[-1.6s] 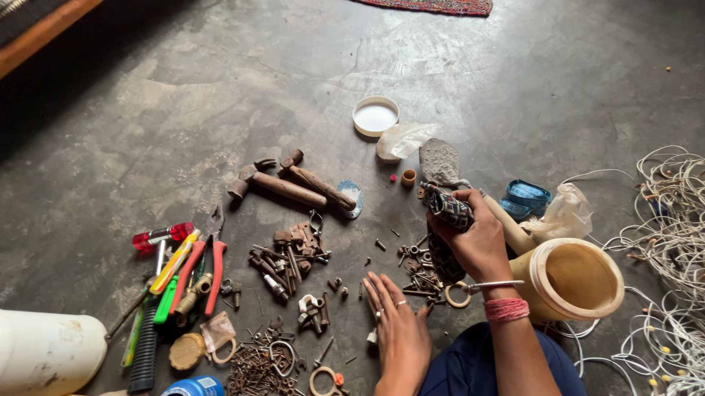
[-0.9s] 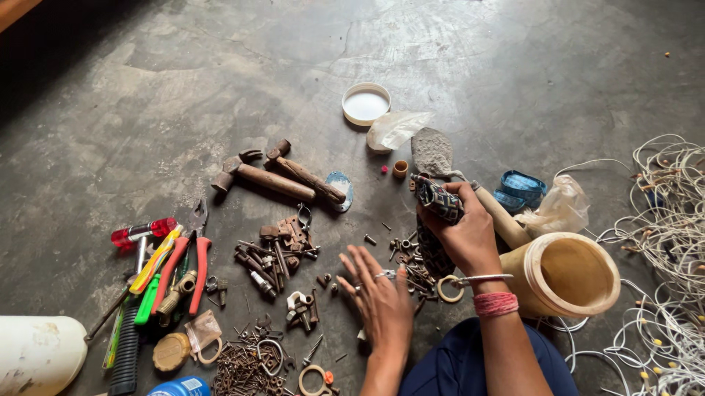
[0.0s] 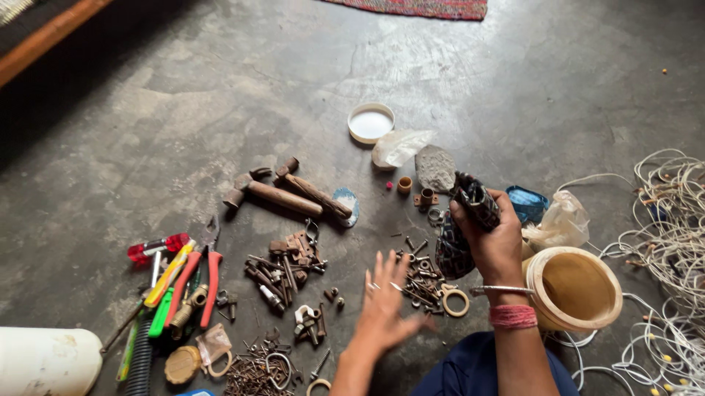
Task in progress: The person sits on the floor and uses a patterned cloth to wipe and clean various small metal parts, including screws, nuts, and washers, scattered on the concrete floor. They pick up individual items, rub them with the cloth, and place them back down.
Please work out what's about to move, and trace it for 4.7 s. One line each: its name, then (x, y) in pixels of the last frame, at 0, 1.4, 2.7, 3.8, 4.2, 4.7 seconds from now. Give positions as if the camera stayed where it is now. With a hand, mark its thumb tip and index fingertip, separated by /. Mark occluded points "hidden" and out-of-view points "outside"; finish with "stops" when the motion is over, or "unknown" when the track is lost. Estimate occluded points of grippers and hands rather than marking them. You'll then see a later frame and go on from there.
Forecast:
dark patterned cloth: (463, 225) (465, 218) (301, 343) (305, 345) (323, 306) (315, 308)
metal pipe fitting: hidden hidden (257, 328) (275, 333) (278, 325) (282, 329)
beige curtain ring: (455, 303) (417, 278) (392, 310) stops
small pile of screws and nuts: (423, 282) (410, 263) (332, 313) stops
left hand: (427, 322)/(403, 253) (418, 280)/(419, 249) (264, 330)/(247, 310) (278, 343)/(274, 318) (269, 318)/(282, 303) (284, 327)/(289, 319)
right hand: (452, 205)/(472, 194) (462, 197)/(476, 183) (282, 336)/(288, 300) (293, 349)/(297, 325) (303, 310)/(310, 282) (308, 314)/(302, 290)

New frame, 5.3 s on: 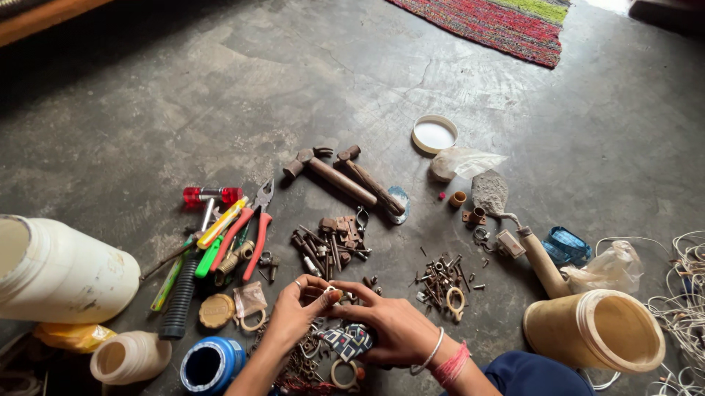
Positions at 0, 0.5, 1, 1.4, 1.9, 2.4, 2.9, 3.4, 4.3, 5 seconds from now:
dark patterned cloth: (348, 340) (365, 311) (399, 300) (391, 311) (386, 316) (465, 261) (441, 265) (432, 264) (360, 301) (431, 305)
metal pipe fitting: (333, 294) (349, 265) (401, 265) (398, 272) (390, 271) (374, 277) stops
left hand: (336, 292)/(328, 290) (331, 280)/(321, 268) (311, 273)/(313, 270) (310, 272)/(313, 270) (311, 273)/(316, 272) (312, 272)/(318, 271) (318, 275)/(323, 273) (324, 283)/(328, 280) (340, 293)/(352, 295) (310, 276)/(324, 272)
right hand: (362, 356)/(329, 316) (374, 327)/(347, 277) (401, 317)/(399, 269) (395, 337)/(393, 279) (392, 342)/(381, 283) (467, 276)/(461, 238) (453, 274)/(441, 254) (441, 273)/(443, 257) (367, 302)/(357, 278) (423, 290)/(431, 268)

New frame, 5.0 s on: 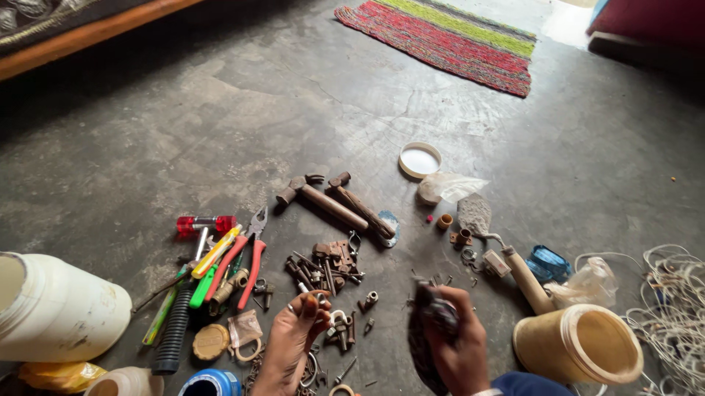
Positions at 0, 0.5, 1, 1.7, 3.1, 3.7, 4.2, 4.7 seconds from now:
dark patterned cloth: (432, 328) (364, 329) (388, 353) (385, 341) (419, 313) (381, 316) (381, 324) (391, 344)
small silver nut: (322, 298) (348, 312) (351, 311) (355, 309) hidden hidden hidden hidden
left hand: (313, 302)/(326, 297) (343, 315)/(349, 307) (355, 319)/(362, 299) (355, 320)/(352, 308) (395, 362)/(389, 344) (362, 328)/(360, 316) (353, 320)/(351, 303) (362, 321)/(363, 302)
right hand: (424, 314)/(431, 291) (368, 332)/(360, 310) (378, 326)/(367, 318) (372, 334)/(365, 312) (432, 286)/(437, 266) (363, 341)/(373, 290) (359, 329)/(370, 292) (371, 324)/(372, 310)

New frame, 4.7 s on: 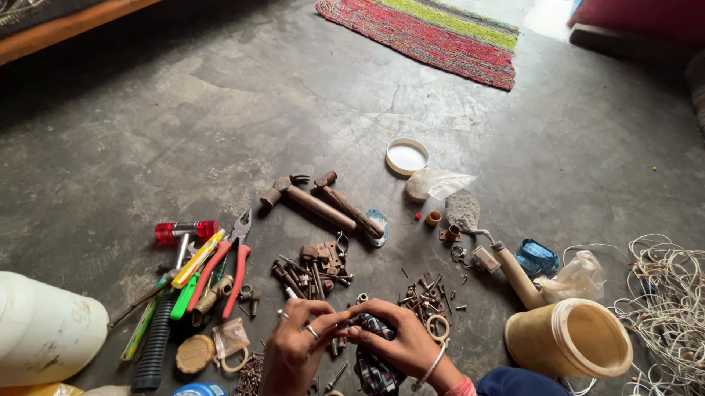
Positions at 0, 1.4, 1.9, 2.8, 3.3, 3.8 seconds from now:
dark patterned cloth: (374, 352) (397, 322) (470, 308) (458, 297) (452, 292) (449, 293)
metal hose clamp: (457, 253) (457, 253) (457, 253) hidden hidden (445, 241)
left hand: (344, 330)/(343, 310) (339, 335)/(343, 323) (338, 331)/(340, 320) (337, 336)/(338, 324) (338, 336)/(340, 323) (338, 326)/(340, 313)
right hand: (354, 333)/(353, 317) (391, 311)/(399, 294) (458, 285)/(466, 264) (452, 287)/(452, 256) (445, 284)/(453, 255) (435, 280)/(436, 245)

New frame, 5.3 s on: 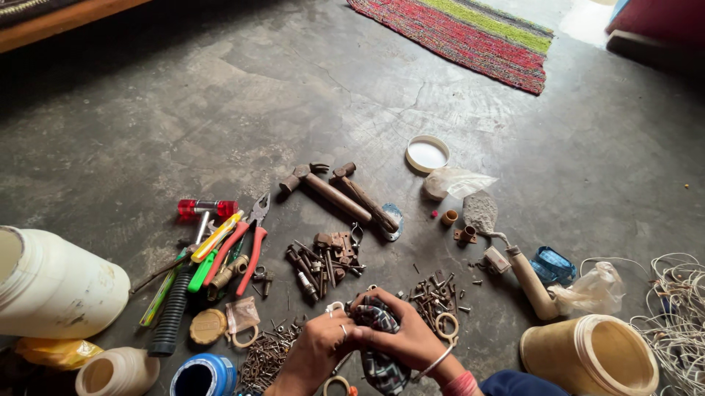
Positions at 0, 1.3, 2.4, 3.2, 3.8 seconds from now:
dark patterned cloth: (380, 341) (368, 323) (384, 320) (449, 291) (477, 289)
metal hose clamp: hidden hidden (343, 297) (344, 295) (374, 336)
left hand: (358, 342)/(355, 335) (341, 303)/(349, 295) (334, 297)/(346, 286) (343, 297)/(345, 296) (367, 339)/(366, 330)
right hand: (354, 334)/(355, 311) (349, 327)/(354, 294) (371, 306)/(376, 275) (446, 262)/(457, 255) (472, 259)/(480, 251)

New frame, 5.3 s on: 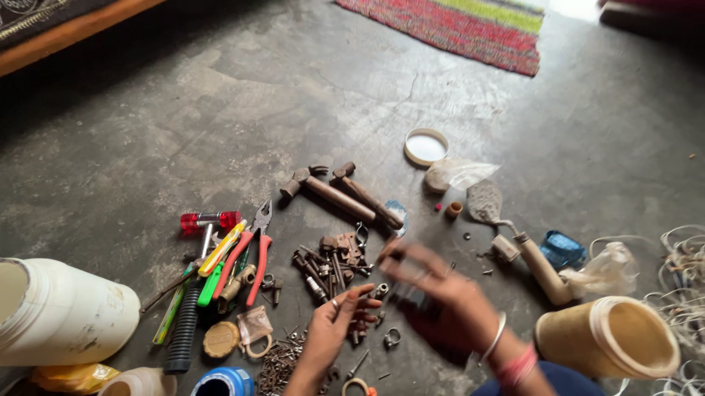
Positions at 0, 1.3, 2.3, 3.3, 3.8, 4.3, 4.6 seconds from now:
dark patterned cloth: (424, 303) (397, 312) (386, 299) (366, 310) (376, 314) (383, 312) (416, 293)
rusty flanged pipe bracket: (391, 253) (348, 301) (361, 316) (344, 307) (347, 299) (355, 295) (325, 278)
left hand: (354, 294)/(370, 288) (348, 307)/(327, 278) (363, 315)/(347, 280) (342, 301)/(357, 294) (361, 309)/(354, 278) (360, 305)/(353, 274) (332, 291)/(321, 266)
right hand: (407, 311)/(386, 270) (386, 295)/(391, 265) (377, 298)/(377, 275) (358, 319)/(361, 286) (367, 310)/(368, 285) (380, 285)/(378, 274) (422, 257)/(415, 266)

